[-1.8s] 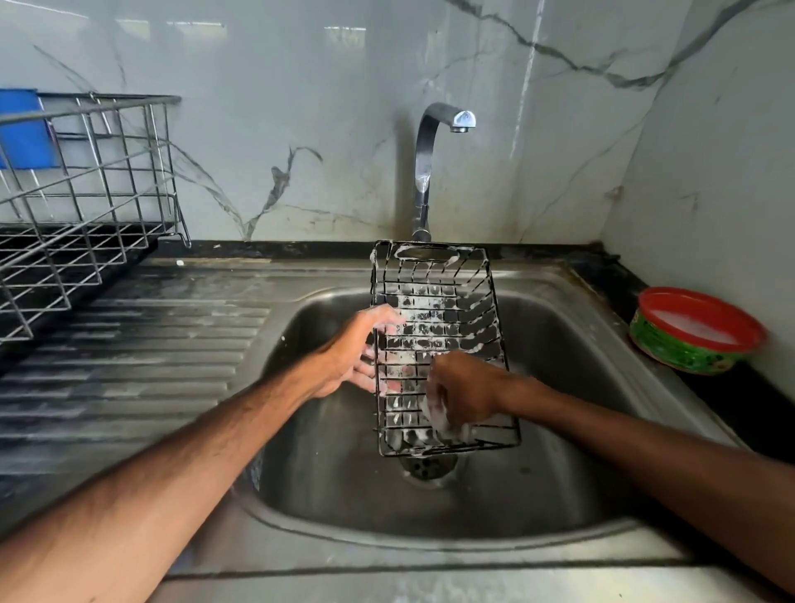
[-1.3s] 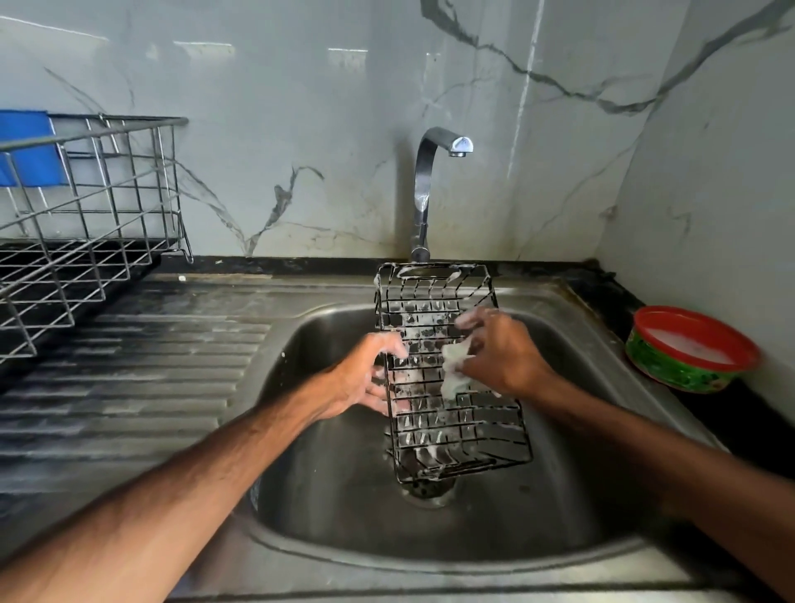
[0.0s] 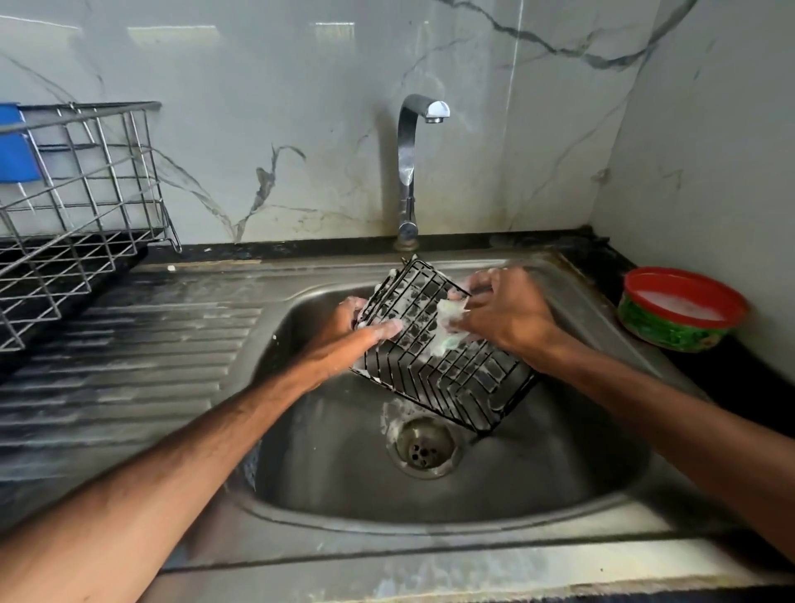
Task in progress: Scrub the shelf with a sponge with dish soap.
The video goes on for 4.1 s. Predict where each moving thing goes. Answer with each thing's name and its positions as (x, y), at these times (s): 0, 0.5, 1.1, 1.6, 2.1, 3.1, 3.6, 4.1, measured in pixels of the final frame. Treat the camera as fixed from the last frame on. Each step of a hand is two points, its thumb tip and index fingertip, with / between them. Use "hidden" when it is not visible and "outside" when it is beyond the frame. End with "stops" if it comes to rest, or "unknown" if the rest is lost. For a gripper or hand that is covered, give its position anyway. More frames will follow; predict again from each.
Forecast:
soapy white sponge: (447, 326) (426, 348) (405, 369) (380, 366) (373, 360) (432, 397) (409, 369) (464, 409)

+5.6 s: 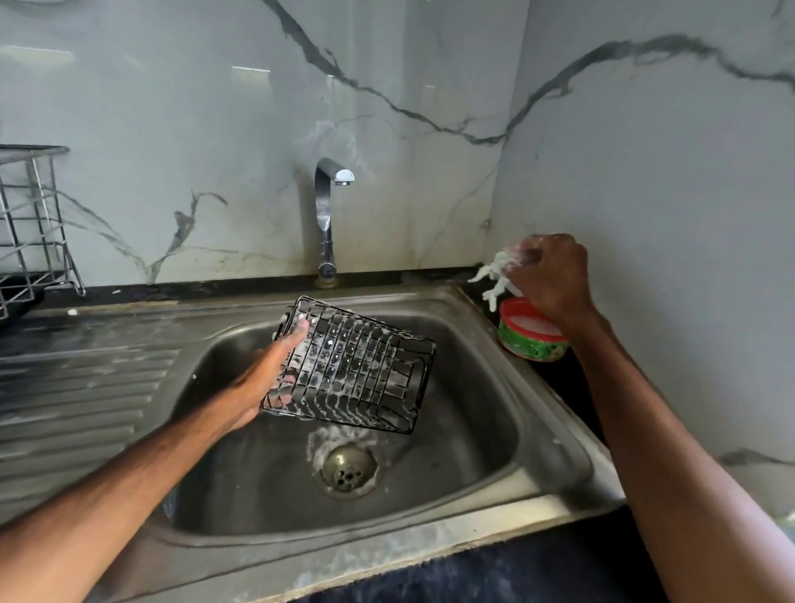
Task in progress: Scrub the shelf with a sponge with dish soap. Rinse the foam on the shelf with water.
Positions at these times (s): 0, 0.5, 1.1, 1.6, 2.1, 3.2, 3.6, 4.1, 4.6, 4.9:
black wire shelf basket: (350, 366) (350, 365) (354, 369) (345, 366) (363, 368) (358, 364) (361, 359) (364, 356) (370, 347) (373, 343)
soapy white sponge: (501, 274) (517, 312) (512, 288) (523, 316) stops
left hand: (305, 320)/(303, 322) (304, 321)/(302, 325) (314, 326)/(312, 324) (315, 328)/(280, 324) (323, 337)/(346, 283) (304, 290)/(309, 280) (346, 278)/(345, 278) (327, 288)/(332, 283) (359, 268)/(351, 278) (359, 253)/(362, 273)
right hand: (505, 264)/(510, 253) (508, 316)/(519, 317) (507, 293)/(510, 285) (362, 333)/(365, 305) (368, 323)/(374, 308) (383, 308)/(377, 321) (373, 322)/(368, 324) (386, 322)/(373, 318) (392, 311)/(378, 301) (391, 306)/(376, 301)

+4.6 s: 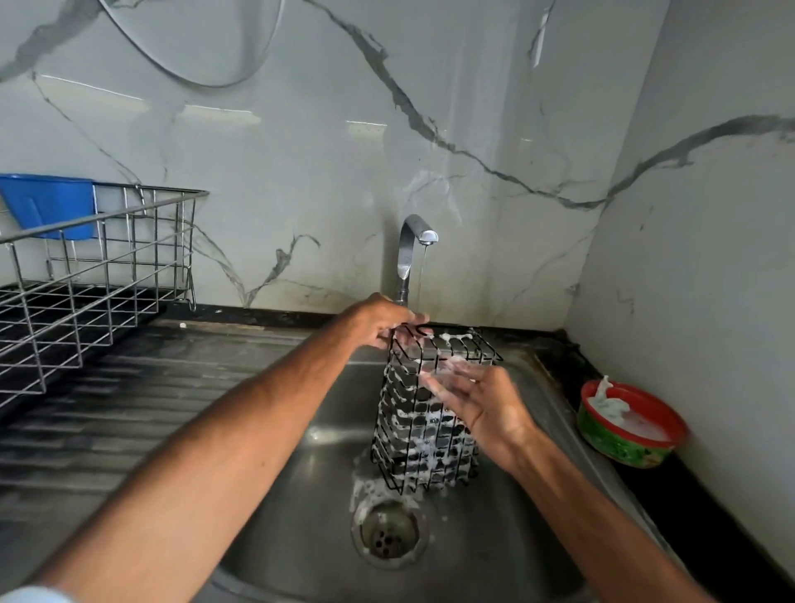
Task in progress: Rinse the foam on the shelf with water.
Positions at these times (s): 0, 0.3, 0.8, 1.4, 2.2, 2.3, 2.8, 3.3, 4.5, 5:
black wire shelf basket: (430, 408) (433, 403) (436, 407) (439, 410) (397, 378) (401, 378) (411, 382) (415, 381) (418, 353) (411, 356)
left hand: (431, 323)/(420, 331) (433, 307)/(433, 327) (407, 320)/(410, 325) (412, 325)/(415, 335) (383, 333)/(388, 348) (384, 340)/(393, 352) (393, 365)/(407, 367) (388, 368)/(403, 376) (395, 347)/(408, 355) (391, 331)/(406, 356)
right hand: (458, 375)/(445, 362) (457, 371)/(443, 361) (455, 369)/(447, 361) (449, 371)/(438, 364) (444, 361)/(430, 373) (446, 357)/(434, 372) (428, 332)/(418, 335) (416, 300)/(423, 342) (406, 291)/(402, 318) (368, 290)/(373, 312)

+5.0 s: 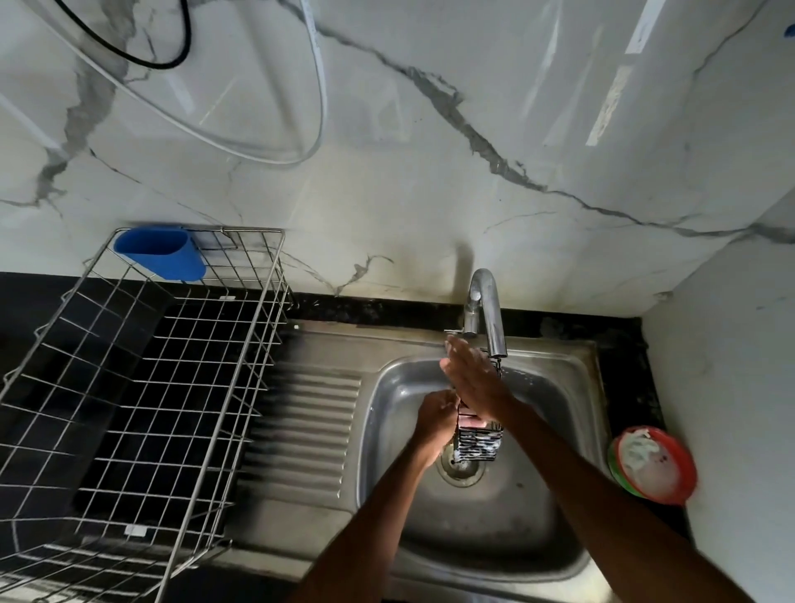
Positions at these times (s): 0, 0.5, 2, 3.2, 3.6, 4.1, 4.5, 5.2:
black wire shelf basket: (477, 416) (480, 409) (463, 429) (462, 426) (464, 422) (472, 431) (486, 419) (503, 453)
left hand: (462, 392)/(474, 411) (466, 404)/(475, 423) (445, 395)/(460, 403) (449, 387)/(459, 396) (453, 382)/(465, 382) (461, 377)/(475, 385) (489, 362)/(480, 381) (518, 409)/(510, 399)
right hand: (443, 361)/(447, 345) (468, 390)/(479, 369) (435, 371)/(452, 347) (449, 384)/(470, 365) (464, 416)/(470, 379) (461, 357)/(463, 372) (502, 382)/(514, 391) (536, 402)/(514, 410)

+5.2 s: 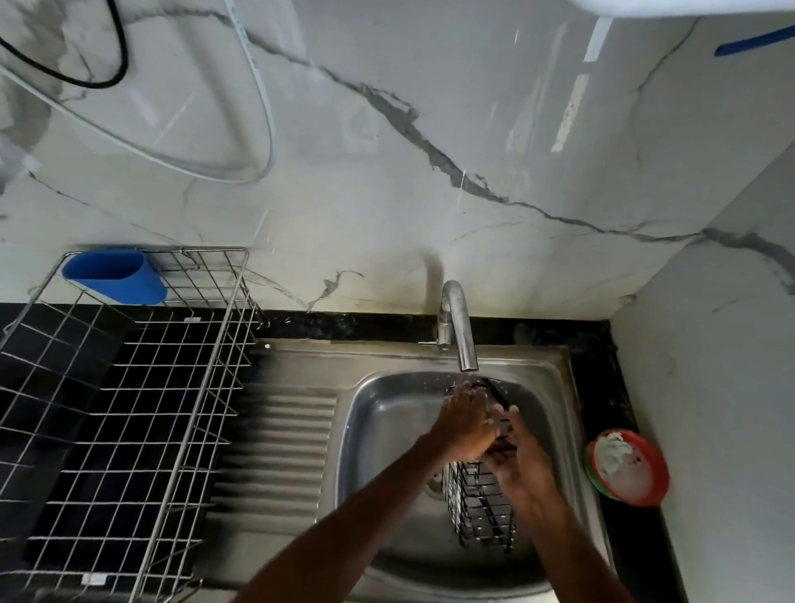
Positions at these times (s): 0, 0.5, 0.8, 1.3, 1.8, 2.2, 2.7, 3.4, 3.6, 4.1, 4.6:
black wire shelf basket: (481, 466) (468, 438) (476, 436) (474, 430) (470, 436) (470, 423) (465, 438) (443, 418) (426, 427) (434, 422) (437, 404)
left hand: (494, 421)/(486, 409) (469, 380)/(457, 363) (497, 402)/(491, 370) (469, 398)/(467, 391) (446, 374)/(444, 381) (504, 400)/(488, 399) (483, 366)/(469, 373) (446, 375)/(452, 396) (414, 380)/(421, 399) (413, 370)/(427, 390) (408, 364)/(422, 382)
right hand: (510, 413)/(490, 421) (508, 405)/(507, 431) (516, 405)/(505, 422) (518, 400)/(511, 426) (505, 406)/(498, 434) (501, 395)/(476, 399) (513, 406)/(511, 431) (470, 360)/(463, 362) (448, 395)/(449, 370) (442, 407)/(465, 376) (444, 449)/(467, 404)

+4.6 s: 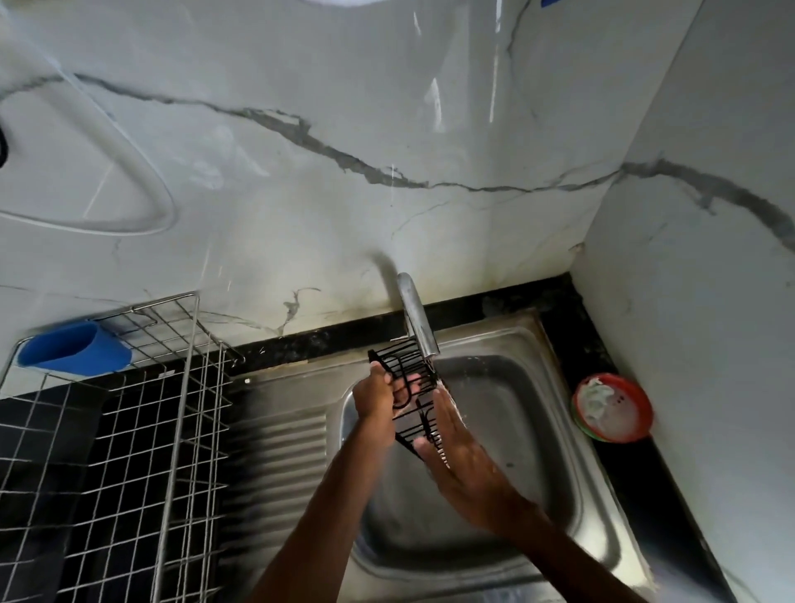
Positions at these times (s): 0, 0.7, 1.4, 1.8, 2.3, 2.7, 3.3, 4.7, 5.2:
black wire shelf basket: (414, 395) (410, 387) (410, 390) (420, 394) (414, 388) (405, 393) (406, 388) (385, 385) (397, 392)
left hand: (379, 364)/(393, 378) (374, 358)/(386, 369) (367, 357)/(380, 361) (367, 369)/(375, 366) (364, 359)/(379, 355) (357, 382)/(373, 381) (384, 383)/(384, 371) (379, 382)/(370, 369) (385, 384)/(384, 374)
right hand: (421, 438)/(438, 388) (408, 406)/(434, 368) (396, 375)/(404, 359) (416, 441)/(443, 385) (411, 370)/(412, 354) (444, 389)/(440, 377) (451, 327)/(427, 344) (448, 336)/(431, 348) (460, 341)/(432, 366)

